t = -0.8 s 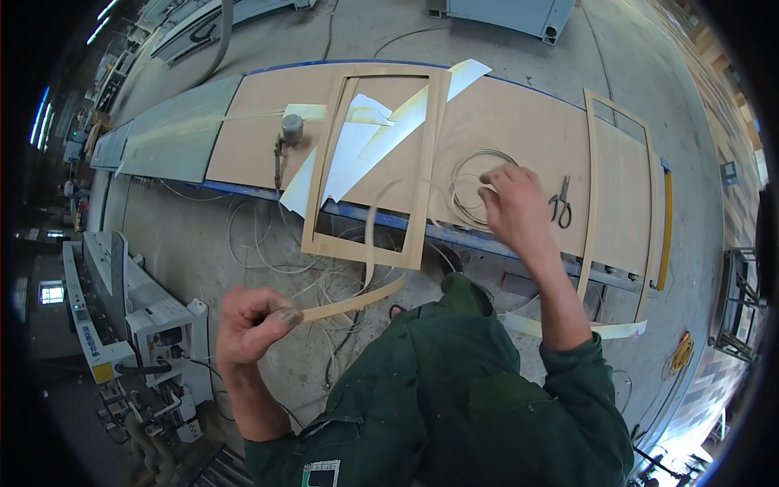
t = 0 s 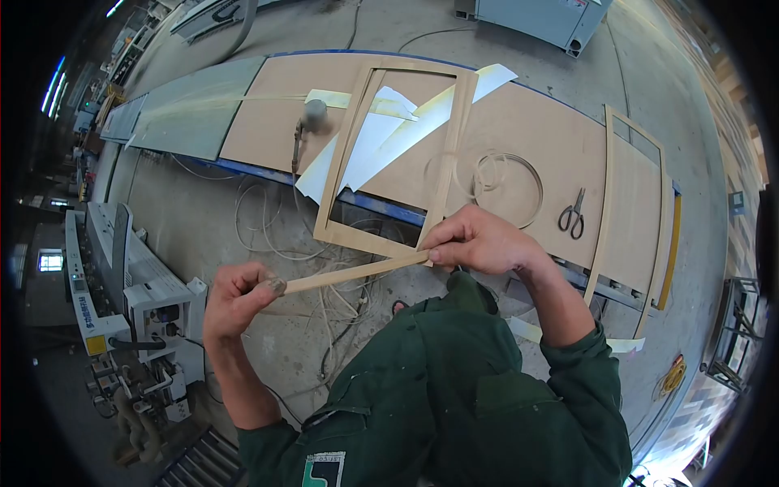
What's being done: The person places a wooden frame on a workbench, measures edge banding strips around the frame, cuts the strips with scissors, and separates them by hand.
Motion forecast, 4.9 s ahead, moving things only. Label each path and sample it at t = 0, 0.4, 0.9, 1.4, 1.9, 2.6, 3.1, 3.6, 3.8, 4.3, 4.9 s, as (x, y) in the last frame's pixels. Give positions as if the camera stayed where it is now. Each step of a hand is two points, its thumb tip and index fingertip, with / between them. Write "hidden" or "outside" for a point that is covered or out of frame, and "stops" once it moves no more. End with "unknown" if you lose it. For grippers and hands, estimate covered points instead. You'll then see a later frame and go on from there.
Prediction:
black scissors: (573, 215) (573, 215) (574, 203) (573, 209) (490, 219) (432, 239) (442, 236) (558, 198) (567, 209) stops
coil of wood-colored edge banding: (506, 191) (506, 191) (506, 191) (506, 191) (506, 191) (506, 191) (506, 191) (506, 191) (506, 191) (505, 190) (532, 174)
long wood-colored edge banding strip: (353, 273) (384, 282) (402, 223) (388, 204) (392, 182) (398, 228) (410, 216) (269, 279) (234, 318) (271, 410) (288, 462)
left hand: (273, 288)/(274, 294) (372, 289)/(375, 294) (384, 231)/(389, 237) (375, 211)/(381, 219) (376, 196)/(385, 202) (393, 235)/(399, 236) (404, 224)/(405, 228) (268, 284)/(274, 283) (233, 322)/(239, 320) (221, 381)/(228, 381) outside/(220, 482)
right hand: (435, 259)/(427, 260) (410, 280)/(407, 277) (565, 210)/(567, 211) (567, 212)/(569, 219) (490, 237)/(483, 229) (456, 245)/(434, 254) (443, 248)/(447, 250) (550, 207)/(564, 209) (564, 213)/(572, 217) (516, 208)/(542, 211) (537, 203)/(538, 206)

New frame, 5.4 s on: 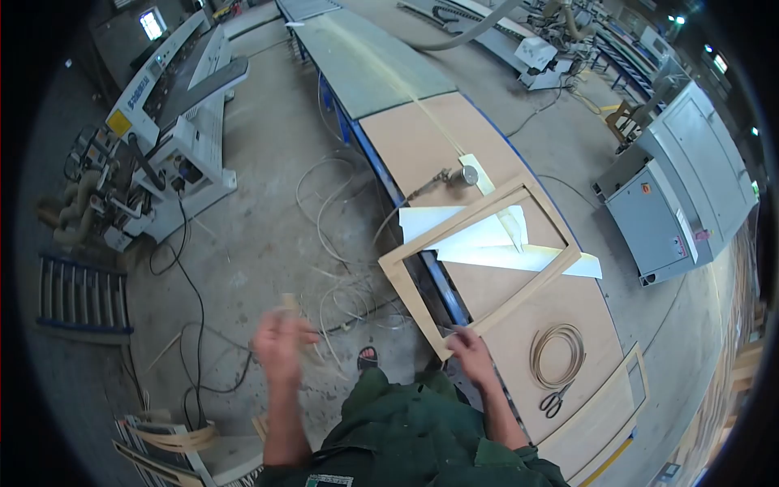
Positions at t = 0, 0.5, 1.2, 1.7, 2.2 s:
long wood-colored edge banding strip: (296, 324) (351, 317) (353, 427) (262, 463) (271, 393)
left hand: (289, 322)/(294, 317) (314, 349)/(332, 318) (229, 359)/(228, 343) (80, 311)/(72, 306) (138, 323)/(134, 320)
right hand: (452, 345)/(455, 333) (336, 328)/(323, 323) outside/(611, 477) (569, 475)/(568, 479) (528, 446)/(525, 442)

